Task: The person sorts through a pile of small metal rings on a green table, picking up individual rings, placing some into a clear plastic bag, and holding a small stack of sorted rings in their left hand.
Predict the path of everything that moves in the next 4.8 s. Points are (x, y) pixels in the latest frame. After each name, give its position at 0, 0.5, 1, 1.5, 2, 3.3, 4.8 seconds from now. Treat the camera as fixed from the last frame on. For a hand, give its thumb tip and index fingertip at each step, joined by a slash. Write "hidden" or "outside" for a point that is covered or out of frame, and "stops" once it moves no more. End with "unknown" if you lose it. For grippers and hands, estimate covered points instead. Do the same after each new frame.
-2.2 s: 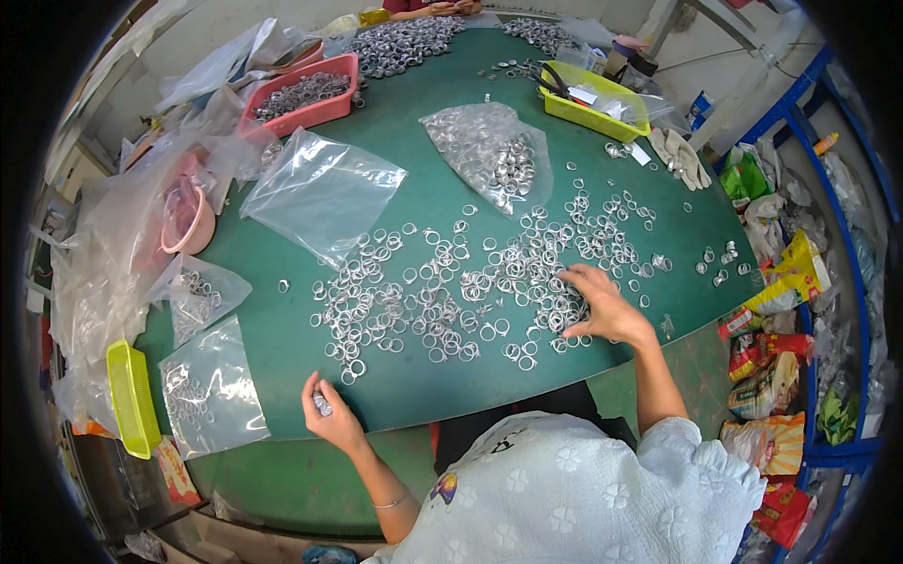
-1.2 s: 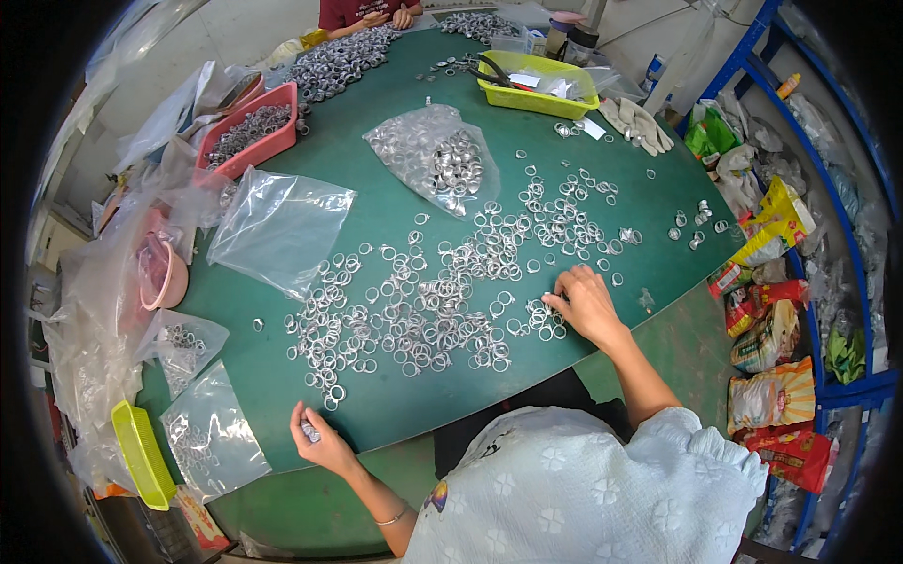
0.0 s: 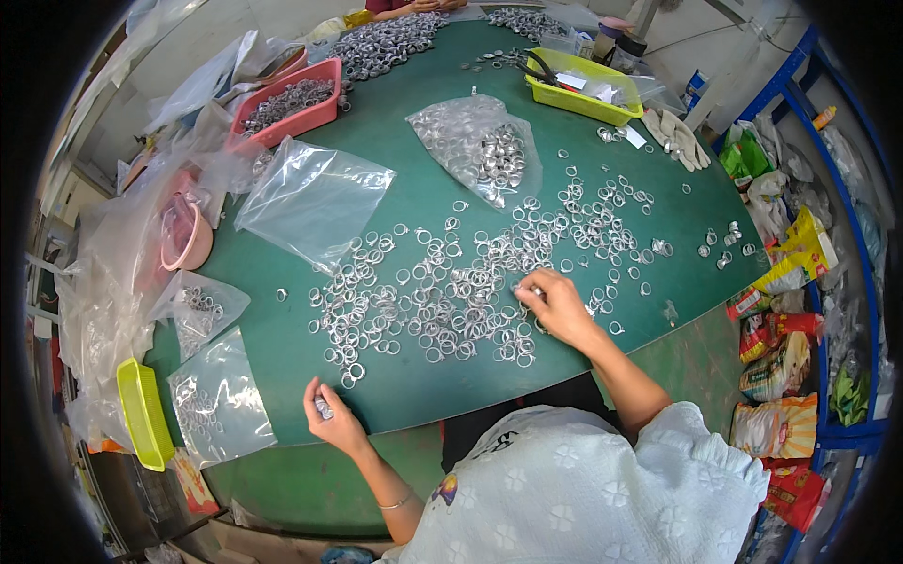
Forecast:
handful of silver rings: (323, 407) (322, 409) (322, 409) (324, 409) (324, 409) (366, 399) (397, 390)
wide silver ring: hidden hidden hidden (386, 173) (389, 168) (383, 357) hidden
left hand: (324, 387)/(318, 380) (323, 388)/(318, 381) (323, 388)/(317, 381) (324, 389)/(319, 382) (318, 389)/(313, 382) (370, 381)/(358, 365) (407, 372)/(401, 369)
right hand: (519, 295)/(522, 293) (539, 262)/(548, 263) (535, 309)/(533, 302) (531, 266)/(534, 256) (400, 174)/(394, 164) (386, 341)/(400, 358) (520, 120)/(514, 121)

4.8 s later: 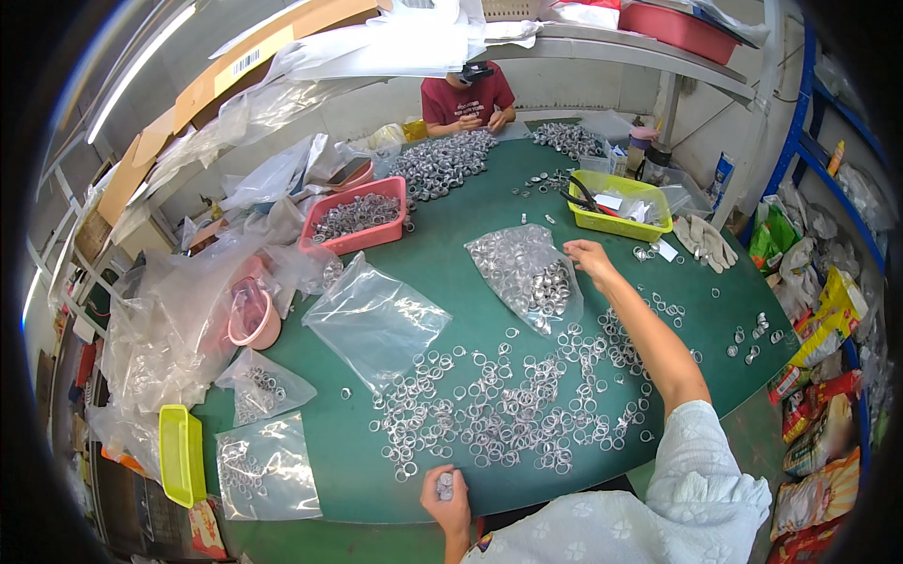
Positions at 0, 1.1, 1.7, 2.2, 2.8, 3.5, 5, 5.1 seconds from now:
right hand: (566, 246)/(561, 247) (545, 209)/(550, 209) (533, 214)/(537, 214) (577, 326)/(574, 302) (436, 438)/(418, 412) (493, 448)/(467, 422) (545, 393)/(545, 365) (559, 377)/(568, 348)

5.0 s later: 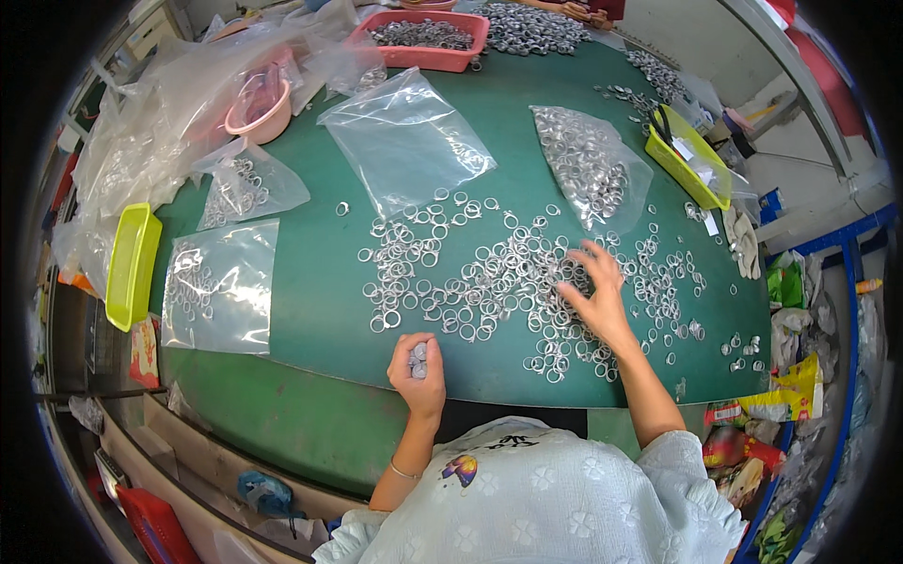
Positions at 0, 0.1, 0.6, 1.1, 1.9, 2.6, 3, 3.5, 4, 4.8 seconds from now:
handful of silver rings: (418, 361) (417, 360) (414, 359) (413, 359) (413, 358) (411, 358) (411, 358) (410, 358) (403, 359) (399, 351)
pile of loose silver rings: (519, 282) (521, 284) (512, 284) stops
left hand: (431, 342)/(430, 340) (432, 341)/(430, 339) (425, 338)/(425, 334) (424, 339)/(425, 334) (424, 338)/(425, 333) (424, 339)/(423, 335) (424, 340)/(424, 337) (423, 338)/(424, 334) (416, 340)/(417, 337) (412, 330)/(410, 328)
right hand: (564, 289)/(574, 261) (579, 280)/(598, 256) (491, 349)/(504, 297) (535, 361)/(531, 329) (489, 336)/(495, 287) (574, 324)/(584, 317) (582, 309)/(583, 304) (605, 301)/(601, 293) (658, 291)/(658, 284) (682, 262)/(686, 260)

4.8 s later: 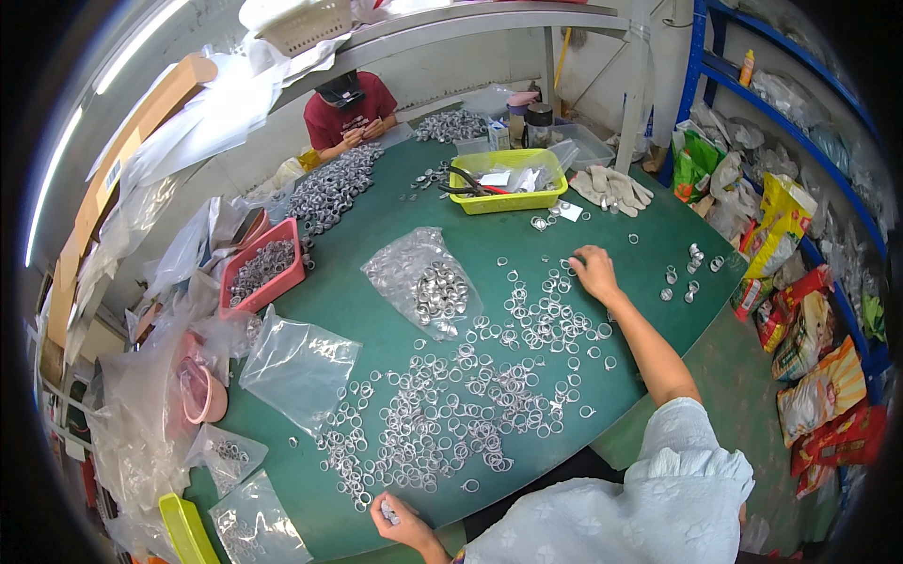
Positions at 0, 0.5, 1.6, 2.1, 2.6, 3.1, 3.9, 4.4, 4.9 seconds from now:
right hand: (569, 266)/(574, 258) (512, 419)/(498, 389) (516, 350)/(520, 340) (529, 335)/(529, 332) (513, 337)/(512, 332) (551, 263)/(557, 242) (583, 327)/(583, 307) (612, 314)/(612, 303) (610, 318)/(608, 306)

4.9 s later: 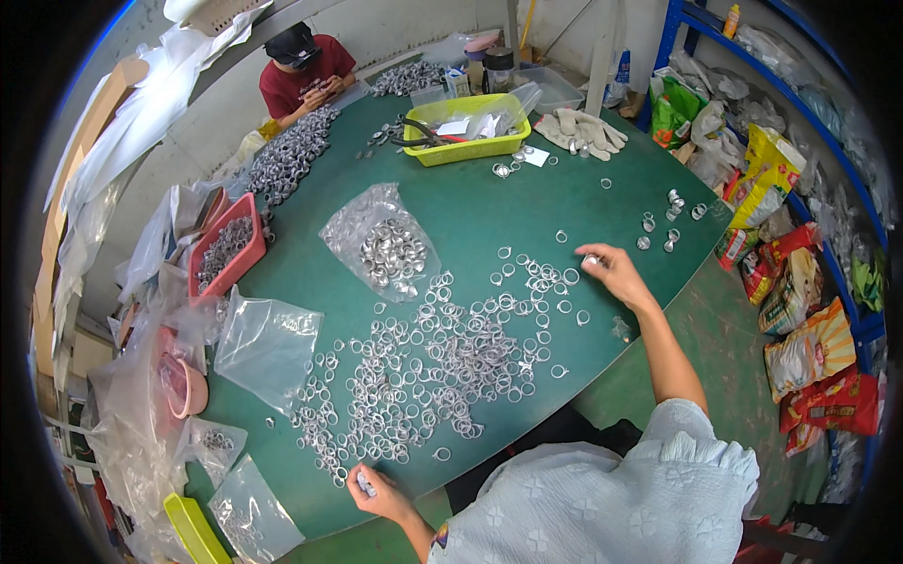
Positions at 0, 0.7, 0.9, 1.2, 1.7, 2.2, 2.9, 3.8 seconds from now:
handful of silver rings: (365, 486) (365, 486) (364, 484) (366, 487) (366, 485) (367, 482) (374, 480) (402, 515)
small cluster of silver rings: (590, 261) (573, 203) (550, 174) (543, 168) stops
shiny silver ring: hidden hidden hidden hidden (462, 201) (432, 231) (566, 179) hidden
right hand: (583, 269)/(580, 255) (562, 209)/(564, 198) (546, 179)/(553, 160) (548, 214)/(548, 198) (534, 291)/(531, 258) (450, 247)/(441, 227) (568, 180)/(571, 174) (483, 427)/(468, 423)

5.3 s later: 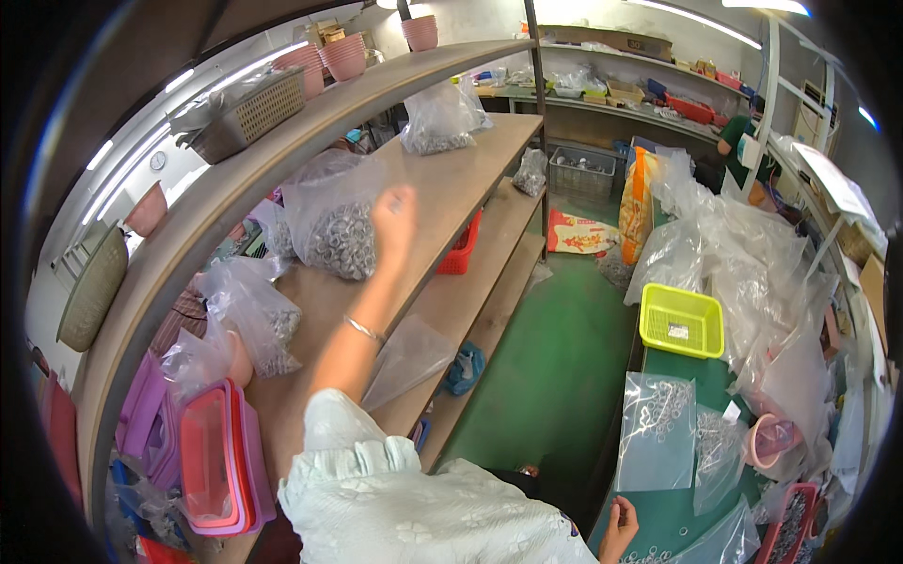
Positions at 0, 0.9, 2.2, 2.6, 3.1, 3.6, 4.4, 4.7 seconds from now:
left hand: (408, 192)/(407, 196) (450, 188)/(456, 180) outside/(638, 553) outside outside outside outside outside
right hand: (617, 505)/(620, 498) (579, 512)/(585, 506) outside outside outside outside outside outside

